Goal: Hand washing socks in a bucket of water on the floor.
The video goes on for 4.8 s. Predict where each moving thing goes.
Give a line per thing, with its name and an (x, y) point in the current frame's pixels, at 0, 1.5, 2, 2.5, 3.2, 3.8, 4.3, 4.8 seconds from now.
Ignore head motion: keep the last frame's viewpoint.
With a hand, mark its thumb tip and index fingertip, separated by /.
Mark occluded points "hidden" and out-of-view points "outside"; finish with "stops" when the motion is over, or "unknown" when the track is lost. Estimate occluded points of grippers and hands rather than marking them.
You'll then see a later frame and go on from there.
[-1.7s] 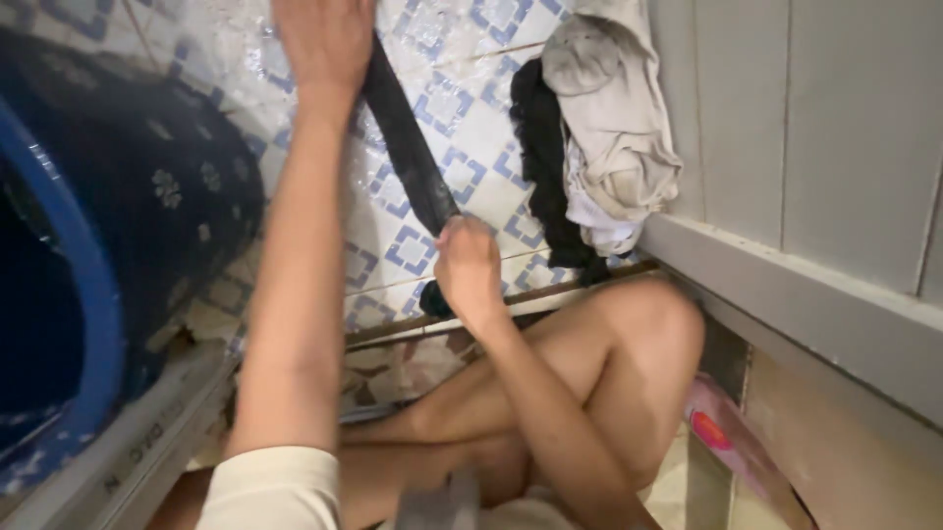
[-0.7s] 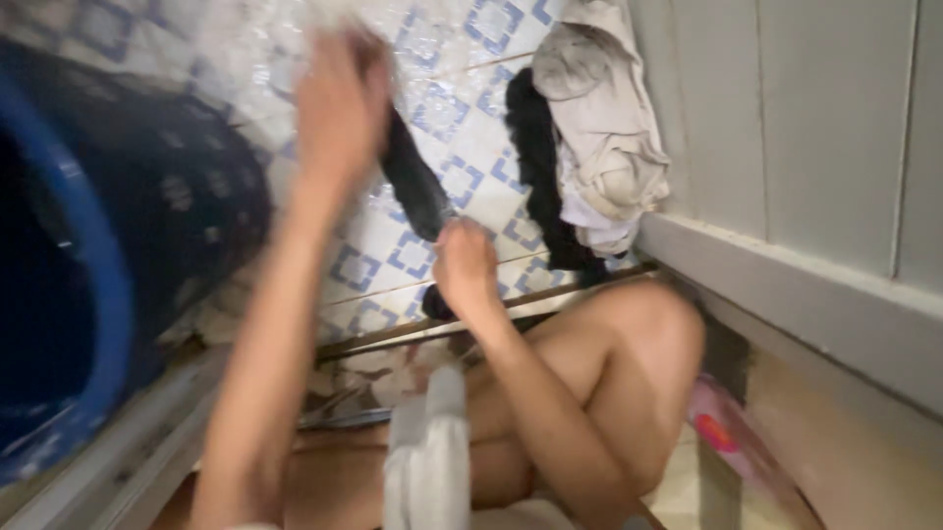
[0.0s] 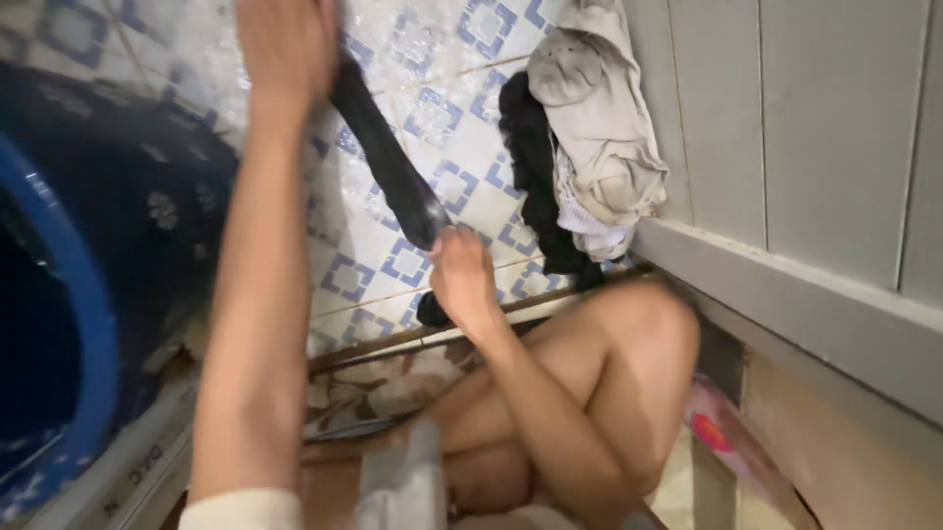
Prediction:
black sock: (401, 180) (400, 171) (391, 167) (407, 179) (392, 153) (399, 179) (394, 153) (390, 166)
wooden scrub brush: hidden hidden (426, 206) (373, 114) outside (331, 48) (432, 198) outside
right hand: (441, 253)/(439, 250) (442, 247)/(441, 246) (443, 248)/(440, 249) (441, 229)/(442, 238) (437, 234)/(437, 237) (434, 243)/(434, 243) (441, 230)/(442, 244) (432, 241)/(436, 243)

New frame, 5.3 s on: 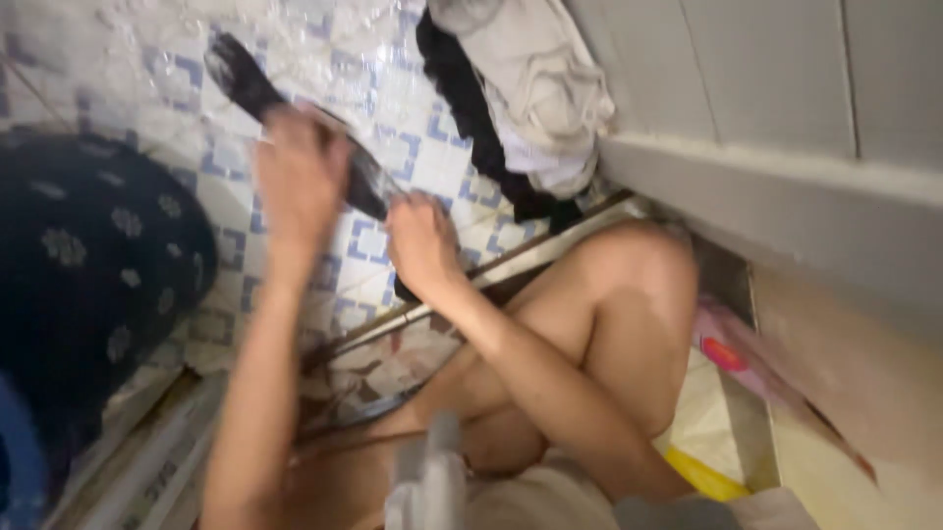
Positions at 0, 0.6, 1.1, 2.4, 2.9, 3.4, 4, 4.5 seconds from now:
black sock: (362, 180) (327, 172) (351, 183) (358, 182) (332, 146) (333, 177) (350, 180) (319, 155)
wooden scrub brush: (312, 130) (381, 207) (222, 29) (269, 62) (381, 183) (324, 126) (245, 46) (406, 176)
left hand: (343, 143)/(305, 106) (400, 219)/(377, 184) (252, 28)/(228, 20) (297, 81)/(265, 56) (398, 187)/(375, 149) unknown
right hand: (396, 224)/(393, 214) (402, 235)/(404, 240) (408, 238)/(409, 239) (408, 233)/(409, 238) (413, 231)/(412, 228) (402, 241)/(405, 244) (406, 234)/(407, 240) (428, 188)/(416, 160)

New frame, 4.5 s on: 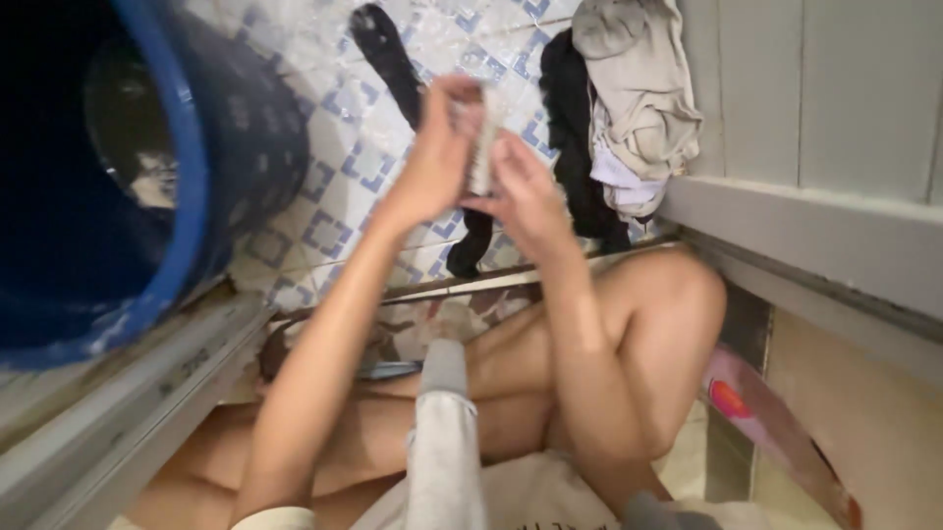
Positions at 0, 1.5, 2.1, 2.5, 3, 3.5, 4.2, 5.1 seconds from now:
black sock: (411, 100) (463, 162) (434, 157) (449, 129) (466, 113) (439, 154) (452, 99) (449, 160)
wooden scrub brush: (477, 140) (441, 203) (431, 87) (475, 47) (426, 194) (424, 95) (421, 140) (445, 120)
left hand: (466, 107)/(461, 80) (424, 227)/(409, 228) (421, 227)/(418, 199) (438, 245)/(428, 213) (442, 241)/(442, 218) (440, 241)/(435, 212) (444, 262)/(440, 220) (450, 267)/(441, 220)
right hand: (494, 156)/(484, 133) (449, 214)/(445, 199) (441, 122)/(420, 98) (486, 85)/(451, 41) (439, 198)/(410, 186) (442, 127)/(424, 102) (432, 163)/(420, 143) (455, 144)/(424, 124)

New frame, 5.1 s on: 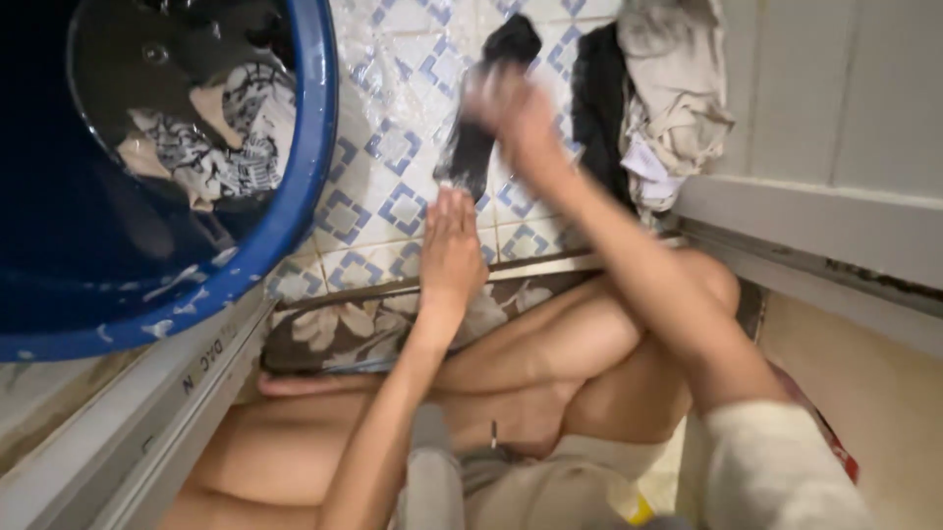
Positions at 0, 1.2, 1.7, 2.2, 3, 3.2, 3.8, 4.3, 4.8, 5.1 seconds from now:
black sock: (473, 140) (486, 98) (471, 154) (491, 107) (487, 97) (499, 53) (502, 66) (497, 96) (466, 118) (482, 75)
wooden scrub brush: (486, 94) (463, 180) (470, 105) outside (549, 50) (565, 160) (586, 161) (461, 159) (472, 52) (458, 128)
left hand: (467, 249)/(462, 199) (473, 259)/(466, 199) (471, 248)/(465, 196) (474, 240)/(467, 187) (464, 187)/(464, 187) (498, 103)/(484, 96) (458, 103)/(441, 104) (458, 211)/(462, 182) (459, 191)/(463, 167) (456, 195)/(461, 177)
right hand: (490, 121)/(468, 95) (480, 178)/(453, 160) (482, 137)/(458, 104) outside (561, 36)/(566, 14) (581, 145)/(576, 117) (605, 154)/(597, 128) (467, 170)/(457, 132) (483, 89)/(465, 62) (481, 133)/(451, 105)

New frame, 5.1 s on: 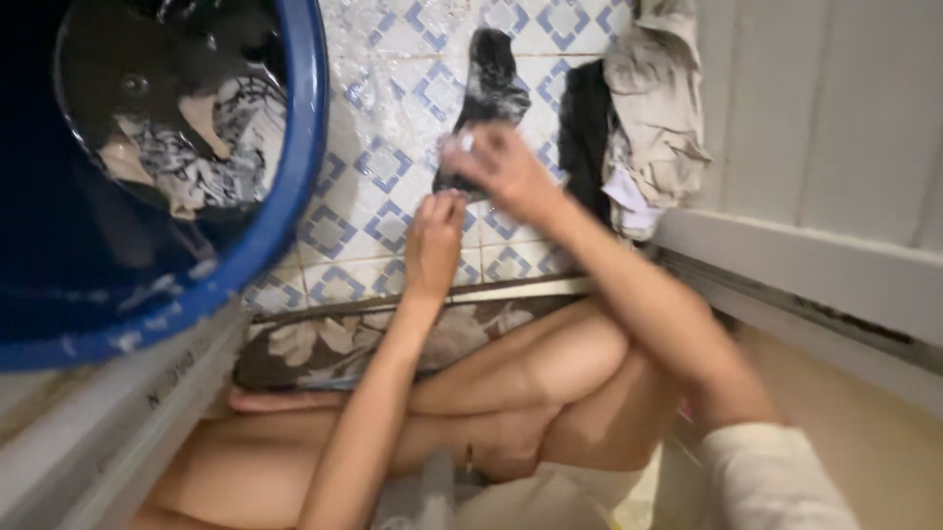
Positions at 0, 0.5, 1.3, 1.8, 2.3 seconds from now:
black sock: (489, 103) (498, 100) (486, 85) (476, 139) (481, 121)
wooden scrub brush: (463, 153) (467, 153) (468, 153) (473, 72) (494, 16)
left hand: (458, 219)/(463, 201) (470, 229)/(473, 202) (479, 227)/(473, 185) (474, 222)/(473, 189) (467, 245)/(463, 214)
right hand: (485, 159)/(458, 131) (484, 173)/(464, 146) (476, 171)/(452, 143) (482, 105)/(466, 75) (489, 21)/(478, 9)

